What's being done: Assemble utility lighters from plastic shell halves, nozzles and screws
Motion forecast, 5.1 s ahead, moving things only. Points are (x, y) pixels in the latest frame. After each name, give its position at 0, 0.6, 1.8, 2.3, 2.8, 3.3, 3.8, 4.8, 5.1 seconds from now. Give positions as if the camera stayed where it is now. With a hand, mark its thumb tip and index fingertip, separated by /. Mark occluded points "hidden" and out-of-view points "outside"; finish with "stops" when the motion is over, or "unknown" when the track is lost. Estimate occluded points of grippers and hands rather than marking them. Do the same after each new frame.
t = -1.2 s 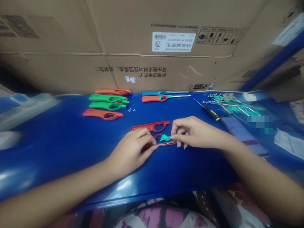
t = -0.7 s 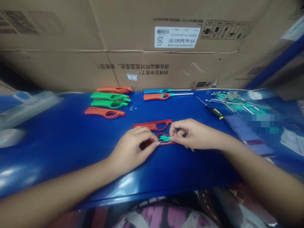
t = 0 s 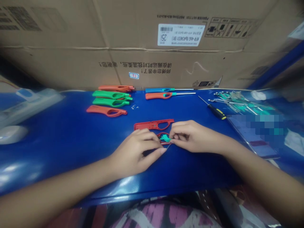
red lighter shell half with green trigger and metal nozzle: (162, 141) (160, 143) (157, 147) (156, 148) (156, 148) (155, 148) (156, 149) (152, 152) (152, 152)
left hand: (164, 151)/(166, 151) (156, 141)/(157, 140) (151, 145)/(157, 144) (152, 145)/(157, 144) (151, 146)/(155, 144) (151, 146)/(154, 144) (154, 150)/(157, 144) (152, 149)/(155, 145) (152, 146)/(157, 145)
right hand: (173, 142)/(174, 143) (171, 143)/(174, 144) (169, 149)/(169, 153) (169, 149)/(171, 152) (170, 149)/(172, 153) (169, 149)/(171, 152) (176, 151)/(167, 154) (164, 148)/(169, 150) (163, 148)/(167, 150)

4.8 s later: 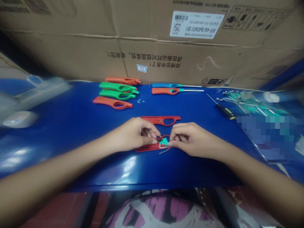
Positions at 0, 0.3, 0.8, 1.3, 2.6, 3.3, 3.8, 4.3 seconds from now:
red lighter shell half with green trigger and metal nozzle: (158, 146) (157, 145) (158, 146) (161, 140) (165, 138) stops
left hand: (158, 143)/(161, 139) (158, 140)/(162, 139) (159, 142)/(162, 139) (161, 138)/(167, 137) (160, 137)/(170, 131) (158, 144)/(162, 138) (156, 141)/(162, 136) (162, 142)/(167, 131)
right hand: (170, 143)/(174, 145) (169, 142)/(173, 145) (169, 143)/(173, 146) (170, 139)/(174, 143) (175, 138)/(174, 140) (238, 110)/(241, 105) (237, 112)/(244, 106) unknown

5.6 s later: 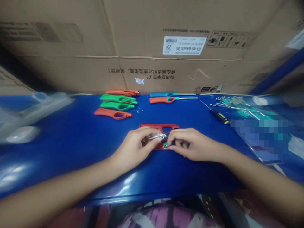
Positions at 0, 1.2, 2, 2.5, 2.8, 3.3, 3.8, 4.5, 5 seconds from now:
right hand: (171, 148)/(169, 148) (167, 143)/(168, 144) (167, 141)/(168, 142) (167, 141)/(168, 141) (167, 141)/(168, 142) (166, 140)/(168, 142) (166, 140)/(168, 142) (166, 139)/(167, 142) (167, 137)/(168, 141)

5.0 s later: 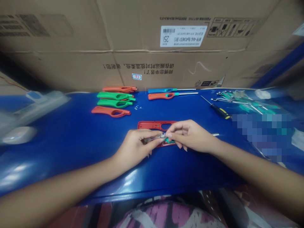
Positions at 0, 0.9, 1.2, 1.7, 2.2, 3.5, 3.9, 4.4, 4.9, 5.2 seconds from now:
clear lighter fuel tank: (153, 138) (153, 137) (153, 137) (153, 138) (153, 137) (151, 144) stops
left hand: (163, 141)/(166, 137) (163, 140)/(165, 135) (163, 140)/(165, 135) (164, 140)/(167, 136) (163, 139)/(165, 135) (158, 146)/(162, 141) (156, 146)/(157, 144) (156, 146)/(158, 144) (151, 146)/(157, 145) (149, 146)/(154, 147)
right hand: (166, 135)/(167, 138) (165, 135)/(165, 136) (165, 134)/(167, 136) (164, 135)/(167, 138) (167, 135)/(168, 137) (167, 135)/(167, 136) (168, 135)/(167, 137) (169, 135)/(167, 137) (169, 141)/(166, 142) (166, 142)/(164, 142)

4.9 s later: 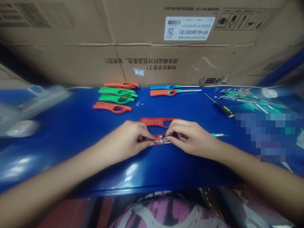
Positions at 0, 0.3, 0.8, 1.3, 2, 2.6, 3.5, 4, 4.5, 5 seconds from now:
left hand: (153, 142)/(158, 142) (151, 143)/(155, 144) (152, 144)/(156, 143) (160, 145)/(167, 142) (160, 144)/(166, 144) (159, 145)/(169, 143) (157, 142)/(160, 141) (150, 143)/(152, 146) (147, 144)/(152, 144) (147, 144)/(152, 143)
right hand: (171, 138)/(168, 138) (168, 139)/(166, 139) (166, 136)/(166, 138) (176, 143)/(175, 143) (175, 143)/(178, 142) (185, 136)/(181, 138) (177, 138)/(172, 136) (176, 154)/(160, 143) (178, 156)/(161, 143) (174, 154)/(158, 137)

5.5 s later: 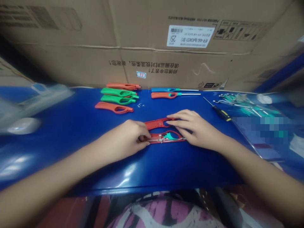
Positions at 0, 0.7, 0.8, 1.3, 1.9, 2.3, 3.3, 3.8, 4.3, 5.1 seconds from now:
red lighter shell half with green trigger and metal nozzle: (161, 138) (165, 137) (165, 137) (163, 139) (162, 140) (162, 140) (162, 141) (162, 140) (163, 134) (166, 124)
red lighter shell cover half: (158, 124) (165, 123) (165, 123) (163, 135) (162, 136) (162, 136) (162, 137) (162, 136) (163, 131) (166, 121)
left hand: (149, 142)/(153, 141) (154, 129)/(162, 117) (154, 129)/(161, 120) (154, 140)/(157, 135) (153, 144)/(156, 138) (152, 143)/(154, 139) (153, 144)/(156, 139) (153, 143)/(155, 138) (156, 136)/(157, 130) (156, 129)/(157, 121)
right hand: (178, 129)/(165, 125) (178, 117)/(180, 117) (178, 118)/(176, 117) (174, 141)/(169, 130) (174, 141)/(169, 133) (174, 142)/(169, 133) (175, 142)/(168, 133) (173, 142)/(167, 133) (175, 136)/(172, 133) (182, 124)/(185, 122)

